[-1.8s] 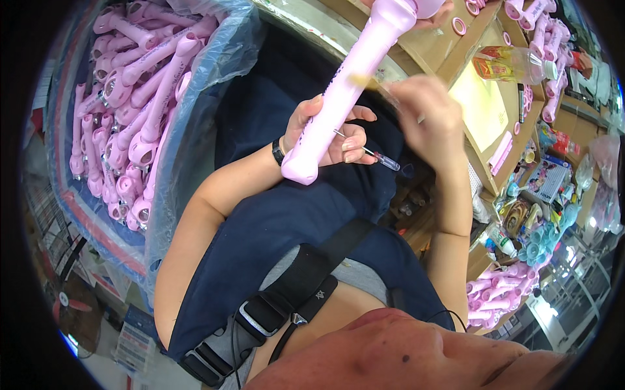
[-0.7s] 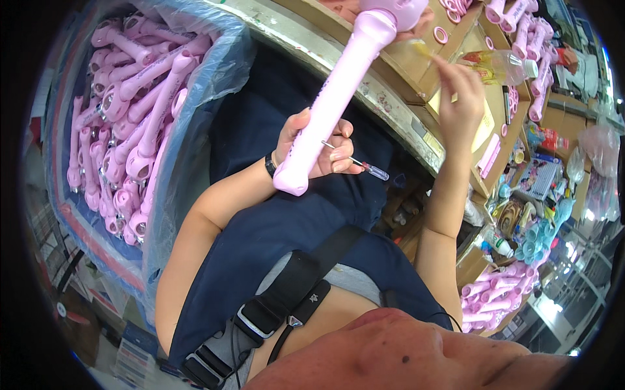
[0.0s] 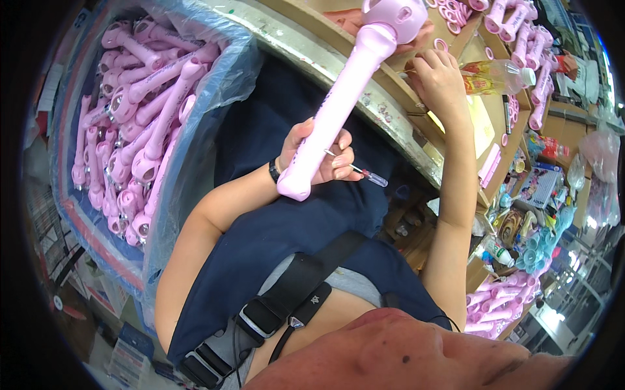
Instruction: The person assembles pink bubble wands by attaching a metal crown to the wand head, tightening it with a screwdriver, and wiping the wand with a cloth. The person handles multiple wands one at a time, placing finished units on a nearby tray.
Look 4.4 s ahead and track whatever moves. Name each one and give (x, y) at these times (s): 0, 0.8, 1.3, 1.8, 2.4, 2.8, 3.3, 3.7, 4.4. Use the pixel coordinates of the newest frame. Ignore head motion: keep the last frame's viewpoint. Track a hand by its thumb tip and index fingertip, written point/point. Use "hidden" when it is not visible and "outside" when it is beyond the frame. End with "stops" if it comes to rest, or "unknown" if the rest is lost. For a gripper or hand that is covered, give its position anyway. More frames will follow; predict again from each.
small yellow brush: (410, 73) (439, 6) (442, 16) (446, 28) stops
left hand: (306, 116)/(344, 147) (302, 113)/(335, 146) (303, 115)/(340, 141) (305, 118)/(340, 141) (306, 119)/(340, 140) (304, 120)/(342, 131) (304, 124)/(341, 125) (355, 112)/(357, 95) (358, 113)/(357, 97)
right hand: (415, 71)/(413, 65) outside (372, 181)/(382, 165) (386, 178)/(381, 170) (384, 171)/(379, 182) (378, 162)/(375, 186) (371, 165)/(359, 177) (380, 167)/(369, 175) (383, 165)/(369, 163)

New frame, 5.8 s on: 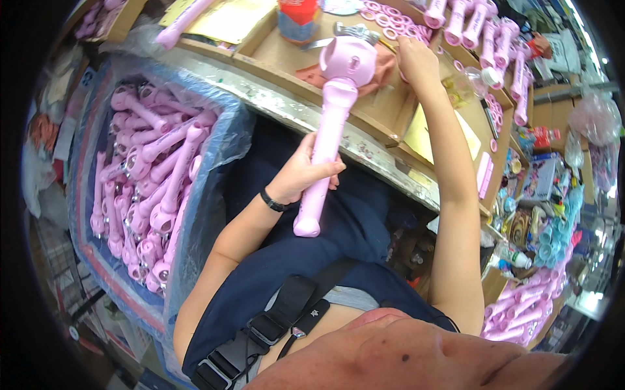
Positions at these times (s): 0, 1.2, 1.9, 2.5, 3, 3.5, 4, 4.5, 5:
pink wand with silver crown: (330, 127) (334, 130) (332, 128) (332, 130) (330, 116) (322, 130) (295, 150) (310, 156) (331, 171)
small yellow brush: (389, 46) (345, 129) (416, 63) (389, 50) stops
salmon-orange cloth: (377, 70) (377, 70) (377, 70) (344, 118) (396, 70) (392, 75) (386, 73) (355, 122) (393, 145)
left hand: (341, 167)/(333, 138) (341, 163)/(339, 151) (305, 131)/(339, 144) (302, 130)/(333, 137) (309, 132)/(330, 147) (309, 111)/(325, 102) (286, 120)/(310, 123) (317, 121)/(308, 95) (324, 138)/(341, 118)
right hand: (401, 47)/(402, 46) (365, 139)/(362, 132) (413, 72)/(420, 58) (353, 159)/(352, 155) (395, 88)/(406, 71) (315, 215)/(319, 192) (392, 83)/(400, 74) (344, 88)/(341, 75) (384, 105)/(406, 71)

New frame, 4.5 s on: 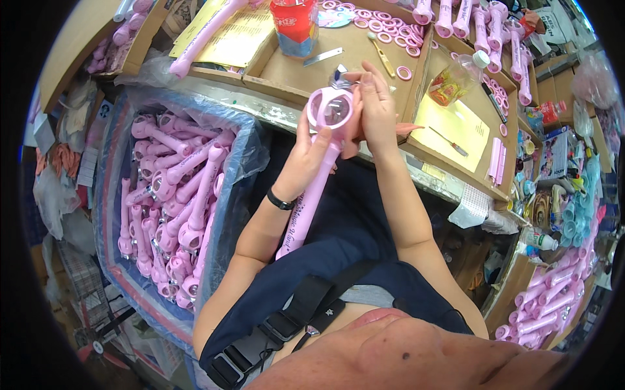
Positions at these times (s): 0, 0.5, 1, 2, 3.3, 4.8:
pink wand with silver crown: (324, 161) (344, 172) (340, 178) (336, 170) (310, 168) (335, 142)
salmon-orange cloth: (357, 122) (397, 138) (388, 145) (382, 153) (362, 72) (363, 88)
left hand: (325, 127)/(315, 105) (332, 141)/(348, 123) (364, 177)/(331, 117) (356, 173)/(323, 115) (289, 135)/(327, 131) (308, 105)/(288, 80)
right hand: (346, 94)/(341, 82) (384, 103)/(402, 70) (385, 110)/(405, 85) (368, 139)/(405, 106) (371, 58)/(388, 39) (375, 207)/(349, 206)

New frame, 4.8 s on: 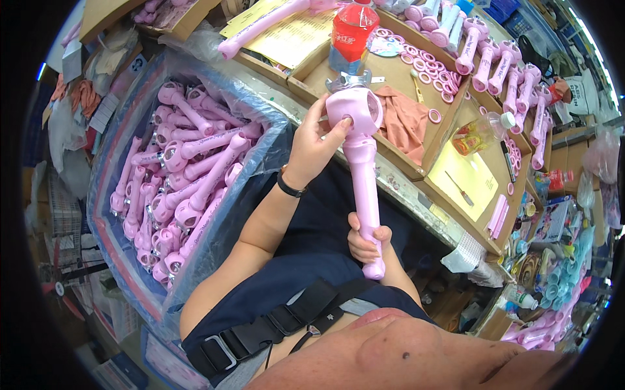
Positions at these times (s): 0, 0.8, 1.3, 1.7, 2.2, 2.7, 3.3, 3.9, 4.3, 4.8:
pink wand with silver crown: (361, 164) (352, 157) (308, 158) (319, 156) (338, 168) (345, 172) (342, 175) (341, 171) (342, 173) (330, 160)
small screwdriver with clear handle: (461, 190) (461, 190) (461, 190) (463, 190) (404, 183) (400, 186) (402, 185) (400, 190) (401, 183) (407, 191)
left hand: (347, 123)/(333, 94) (335, 119)/(313, 101) (260, 131)/(324, 114) (307, 125)/(331, 128) (337, 137)/(351, 140) (354, 149)/(347, 121) (362, 172)/(345, 118) (349, 156)/(356, 139) (361, 168)/(353, 137) (337, 153)/(342, 128)
right hand: (381, 233)/(357, 226) (355, 219)/(373, 189) (348, 217)/(350, 198) (464, 197)/(471, 193) (407, 194)/(414, 184) (407, 192)/(412, 186) (407, 191)/(409, 187) (397, 199)/(411, 195) (409, 186)/(408, 187) (416, 197)/(408, 189)

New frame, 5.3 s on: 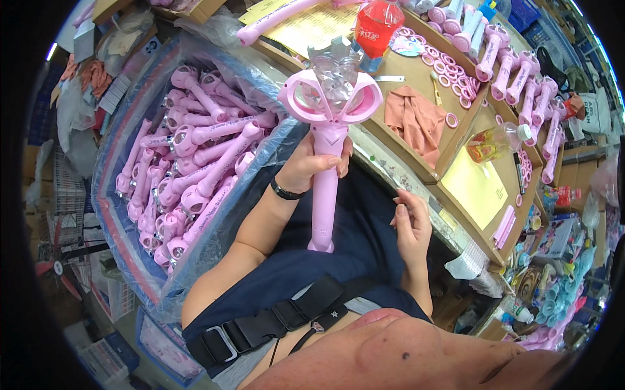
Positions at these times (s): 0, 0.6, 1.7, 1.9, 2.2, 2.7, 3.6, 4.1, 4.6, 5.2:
pink wand with silver crown: (328, 144) (330, 128) (345, 140) (345, 143) (351, 143) (358, 149) (304, 144) (335, 143) (326, 141) (329, 143)
small screwdriver with clear handle: (394, 199) (329, 193) (382, 191) (382, 191) (344, 199) (339, 211) (475, 211) stops
left hand: (337, 160)/(346, 143) (294, 94)/(340, 82) (331, 110)/(296, 83) (328, 112)/(301, 87) (328, 125)/(311, 87) (369, 168)/(375, 132) (250, 125)/(302, 92) (275, 131)/(302, 102) (267, 138)/(290, 107) (271, 138)/(293, 109)
right hand: (398, 208)/(397, 193) (332, 226)/(338, 205) (367, 217)/(381, 196) (369, 218)/(381, 197) (349, 234)/(354, 210) (340, 238)/(339, 216) (489, 194)/(496, 187) (493, 191)/(502, 182) stops

